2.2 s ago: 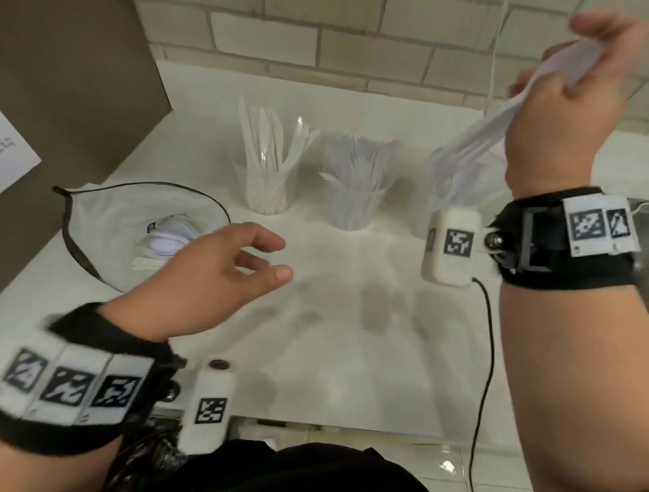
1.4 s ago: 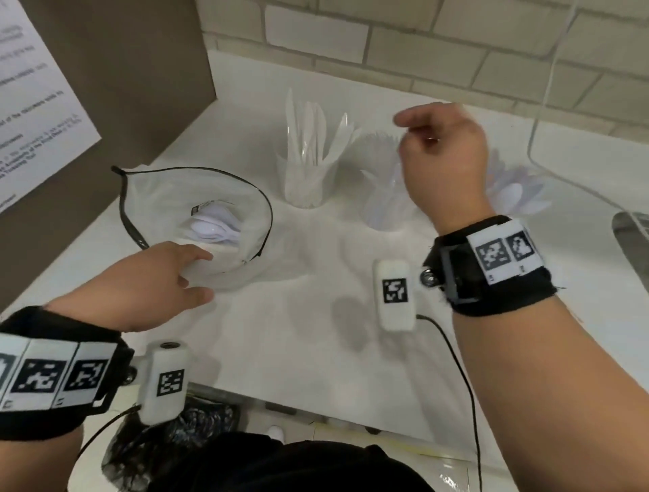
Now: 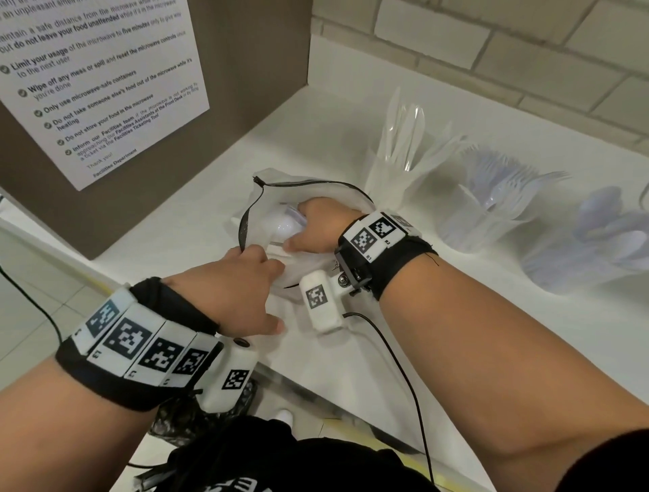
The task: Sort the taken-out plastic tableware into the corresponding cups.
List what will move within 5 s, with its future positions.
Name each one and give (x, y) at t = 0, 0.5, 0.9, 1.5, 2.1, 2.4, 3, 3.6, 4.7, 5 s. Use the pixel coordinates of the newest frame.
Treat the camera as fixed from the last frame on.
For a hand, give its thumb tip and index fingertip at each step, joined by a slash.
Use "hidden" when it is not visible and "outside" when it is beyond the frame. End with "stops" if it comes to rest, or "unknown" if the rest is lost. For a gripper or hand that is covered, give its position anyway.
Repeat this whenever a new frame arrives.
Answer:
white mesh zipper bag: (294, 218) (292, 217) (294, 218) (292, 210) (296, 218) (282, 232) (286, 225) (216, 166) stops
bundle of plastic cutlery, mostly spoons: (288, 222) (282, 229) (283, 226) (289, 219) (292, 229) (288, 226) (317, 188) (427, 110) (398, 233) (413, 209)
left hand: (288, 321)/(286, 263) (277, 328)/(285, 279) (292, 306)/(278, 287) (250, 267)/(265, 265) (280, 246)/(263, 220) (233, 229)/(249, 176) (254, 246)/(252, 176) (204, 200)/(192, 199) (419, 165)/(437, 161) (371, 134)/(380, 107)
right hand: (286, 246)/(299, 224) (299, 256)/(303, 237) (305, 248)/(301, 234) (298, 248)/(298, 230) (317, 253)/(313, 243) (312, 248)/(309, 237) (307, 223)/(305, 196) (381, 108)/(388, 101) (340, 270)/(365, 258) (359, 233)/(374, 222)

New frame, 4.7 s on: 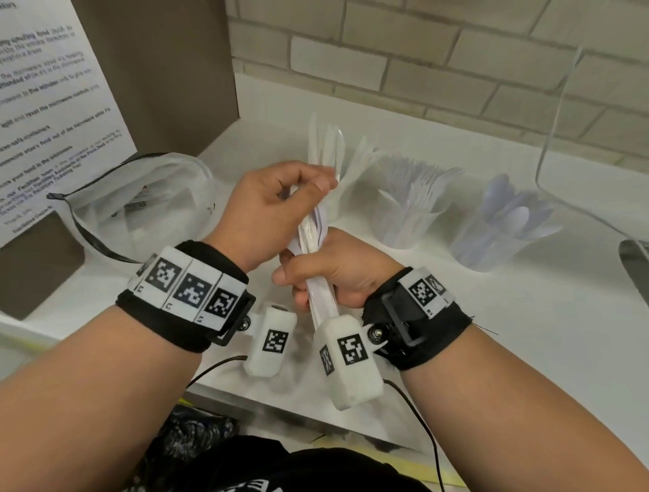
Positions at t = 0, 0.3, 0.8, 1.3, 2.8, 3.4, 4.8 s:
bundle of plastic cutlery, mostly spoons: (312, 238) (324, 216) (330, 167) (275, 212) (291, 233) (268, 228) (269, 221)
bunch of white plastic knives: hidden hidden hidden hidden (334, 160) (420, 103) (323, 151)
white plastic fork: hidden hidden hidden hidden (281, 224) (259, 229) (255, 220)
left hand: (324, 178)/(337, 173) (279, 157)/(287, 133) (288, 190)/(323, 199) (305, 209)/(320, 211) (317, 224)/(318, 231) (292, 220)/(284, 229) (286, 204)/(295, 216)
right hand: (274, 282)/(294, 267) (287, 246)/(297, 233) (278, 199)/(291, 198) (250, 253)/(248, 240) (328, 124)/(338, 121) (424, 79)/(432, 62) (301, 132)/(302, 144)

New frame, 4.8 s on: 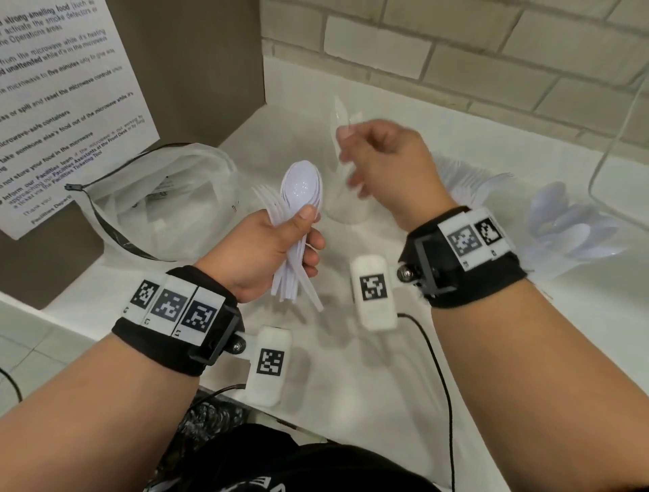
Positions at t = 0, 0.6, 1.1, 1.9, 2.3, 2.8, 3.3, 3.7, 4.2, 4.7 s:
bundle of plastic cutlery, mostly spoons: (295, 225) (327, 221) (329, 229) (338, 231) (330, 236) (327, 233) (344, 236) (377, 239) (432, 282) hidden
white plastic fork: (281, 223) (339, 210) (387, 199) (390, 203) (383, 202) (538, 117) hidden hidden hidden hidden
left hand: (316, 208)/(324, 221) (365, 244)/(347, 220) (348, 230)/(354, 222) (333, 209)/(355, 219) (343, 227)/(355, 233) (339, 225)/(351, 228) (359, 229)/(368, 230) (384, 240)/(398, 240) (434, 302)/(435, 297) unknown
right hand: (337, 128)/(337, 142) (338, 195)/(343, 209) (357, 176)/(366, 185) (359, 201)/(368, 195) (362, 178)/(355, 201) (549, 105)/(555, 74) (492, 180)/(470, 169) (438, 173)/(441, 148) (422, 243)/(439, 237) unknown

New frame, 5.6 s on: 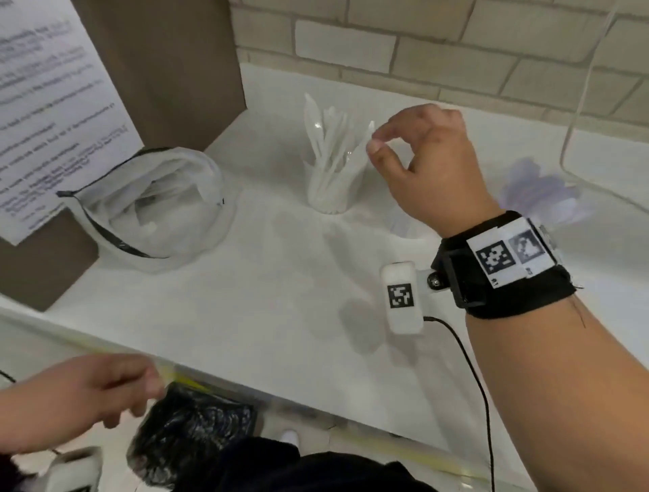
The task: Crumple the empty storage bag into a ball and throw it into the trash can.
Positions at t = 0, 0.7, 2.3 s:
white mesh zipper bag: (152, 206) (247, 211) (323, 243)

